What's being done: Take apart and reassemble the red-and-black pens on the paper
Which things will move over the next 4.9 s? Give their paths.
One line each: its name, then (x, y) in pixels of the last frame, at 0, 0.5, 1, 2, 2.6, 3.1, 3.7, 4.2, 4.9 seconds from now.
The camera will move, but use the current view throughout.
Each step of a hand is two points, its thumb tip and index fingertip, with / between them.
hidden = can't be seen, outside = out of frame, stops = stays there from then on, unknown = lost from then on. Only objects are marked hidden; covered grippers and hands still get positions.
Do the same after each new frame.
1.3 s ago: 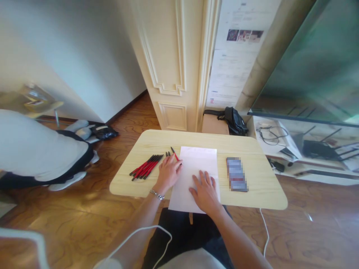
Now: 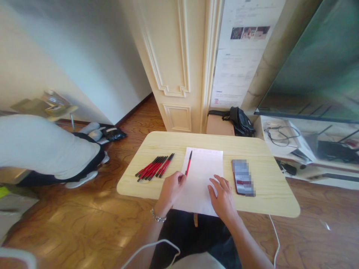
red pen barrel: (188, 165) (200, 178) (197, 180) (198, 174) (199, 186) (201, 194) stops
black pen grip tip: (191, 155) (201, 167) (197, 166) (200, 166) (202, 175) stops
left hand: (185, 175)/(185, 179) (200, 188)/(198, 192) (192, 186)/(192, 189) (199, 177)/(195, 179) (203, 183)/(205, 190) (204, 186)/(208, 189) (204, 187)/(206, 183) stops
right hand: (212, 186)/(210, 179) (211, 187)/(208, 180) (209, 184)/(207, 179) (209, 175)/(205, 172) (203, 167)/(200, 172) (205, 170)/(201, 171) (204, 172)/(203, 173) (204, 172)/(202, 171) (204, 172)/(201, 170)

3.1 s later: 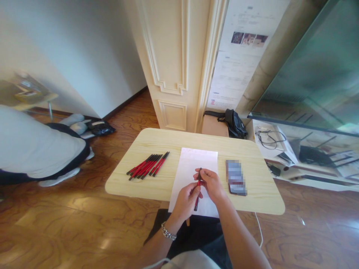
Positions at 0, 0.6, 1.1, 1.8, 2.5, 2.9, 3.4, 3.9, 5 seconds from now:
red pen barrel: (197, 194) (198, 195) (198, 194) (197, 194) (187, 199) (185, 198) (191, 198) (190, 199) (193, 199)
black pen grip tip: (200, 175) (200, 175) (199, 174) (199, 173) (192, 164) stops
thin ink refill: hidden hidden hidden hidden (189, 177) (187, 177) (193, 177) (192, 178) (201, 167)
left hand: (200, 186)/(204, 189) (200, 187)/(202, 183) (200, 187)/(201, 183) (198, 187)/(200, 182) (190, 188)/(191, 184) (188, 187)/(190, 183) (193, 188)/(195, 183) (193, 189)/(195, 185) (196, 188)/(197, 185)
right hand: (202, 170)/(197, 171) (201, 172)/(199, 173) (201, 172)/(198, 171) (201, 172)/(197, 170) (192, 163)/(193, 161) (191, 164)/(193, 167) (194, 177)/(193, 180) (196, 167)/(198, 172) (202, 165)/(203, 171)

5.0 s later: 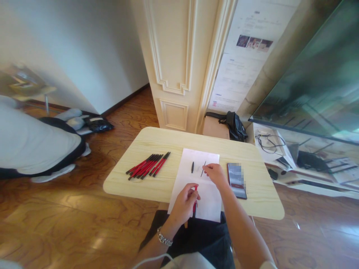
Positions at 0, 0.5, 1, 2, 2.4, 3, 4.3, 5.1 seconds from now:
red pen barrel: (195, 202) (196, 200) (203, 198) (202, 194) (208, 182) (211, 175) (208, 174) (195, 183)
left hand: (197, 191)/(199, 187) (199, 189)/(198, 187) (204, 186)/(206, 191) (201, 184)/(201, 187) (203, 184)/(202, 184) (201, 187)/(200, 190) (202, 186)/(201, 182) (199, 186)/(199, 181)
right hand: (204, 167)/(204, 173) (203, 169)/(202, 176) (205, 179)/(200, 180) (206, 181)/(205, 182) (209, 180)/(208, 178) (214, 173)/(212, 173) (210, 169)/(208, 172) (207, 172)/(205, 173)

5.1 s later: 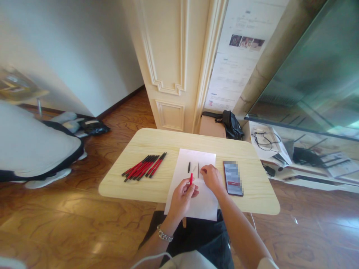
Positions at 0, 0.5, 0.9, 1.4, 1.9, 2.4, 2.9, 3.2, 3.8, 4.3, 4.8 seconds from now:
small pen spring: (194, 169) (194, 169) (194, 169) (194, 169) (194, 169) (194, 169) (194, 169) (194, 169) hidden hidden (199, 163)
left hand: (195, 185)/(195, 180) (197, 186)/(199, 183) (197, 187)/(199, 184) (196, 187)/(198, 185) (195, 187)/(197, 181) (198, 189)/(200, 185) (199, 189)/(201, 184) (198, 188)/(200, 185) (194, 187)/(195, 184) (193, 187)/(195, 184) (196, 188)/(197, 185)
right hand: (203, 171)/(202, 172) (200, 175)/(198, 173) (201, 176)/(197, 175) (199, 166)/(200, 169) (202, 163)/(200, 161) (207, 164)/(205, 163) (207, 167)/(206, 166) (200, 174)/(199, 177) (197, 167)/(197, 169) (198, 166)/(197, 168) (203, 160)/(201, 162)

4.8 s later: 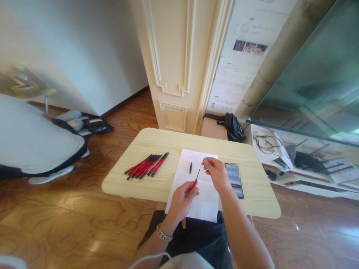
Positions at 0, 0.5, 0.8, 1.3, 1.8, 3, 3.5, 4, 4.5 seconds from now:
red pen barrel: (193, 187) (194, 186) (192, 186) (188, 185) (190, 186) (194, 194) (195, 196) stops
black pen grip tip: (191, 168) (191, 168) (191, 168) (191, 168) (200, 161) (199, 174) (201, 175) (201, 176) (198, 176)
small pen spring: (201, 164) (200, 169) (196, 174) hidden hidden hidden hidden hidden hidden
right hand: (205, 161)/(203, 162) (201, 166)/(200, 168) (197, 171)/(195, 170) (190, 168)/(192, 171) (202, 159)/(199, 158) (200, 172)/(198, 170) (203, 173)/(200, 172) (204, 174)/(201, 172) (201, 174)/(198, 174)

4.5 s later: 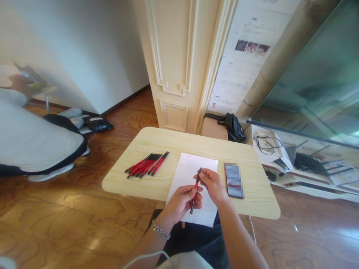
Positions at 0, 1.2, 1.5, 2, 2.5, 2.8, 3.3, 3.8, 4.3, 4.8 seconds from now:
red pen barrel: (194, 197) (193, 196) (193, 197) (193, 198) (194, 198) (194, 197) (194, 198) (193, 197) (194, 185) (213, 171)
black pen grip tip: (199, 176) (198, 176) (198, 177) (198, 179) (199, 180) (199, 180) (198, 180) (198, 181) (184, 170) (200, 176)
left hand: (197, 189)/(202, 191) (198, 187)/(200, 189) (198, 188)/(200, 189) (199, 189)/(200, 191) (199, 188)/(200, 190) (199, 189)/(199, 190) (199, 188)/(200, 190) (199, 188)/(199, 190) (194, 179)/(193, 179) (199, 187)/(198, 181)
right hand: (201, 174)/(198, 173) (203, 172)/(197, 171) (199, 174)/(198, 176) (198, 174)/(198, 177) (200, 173)/(200, 176) (199, 174)/(200, 177) (199, 173)/(198, 176) (199, 173)/(196, 174) (201, 181)/(201, 183) (222, 166)/(217, 167)

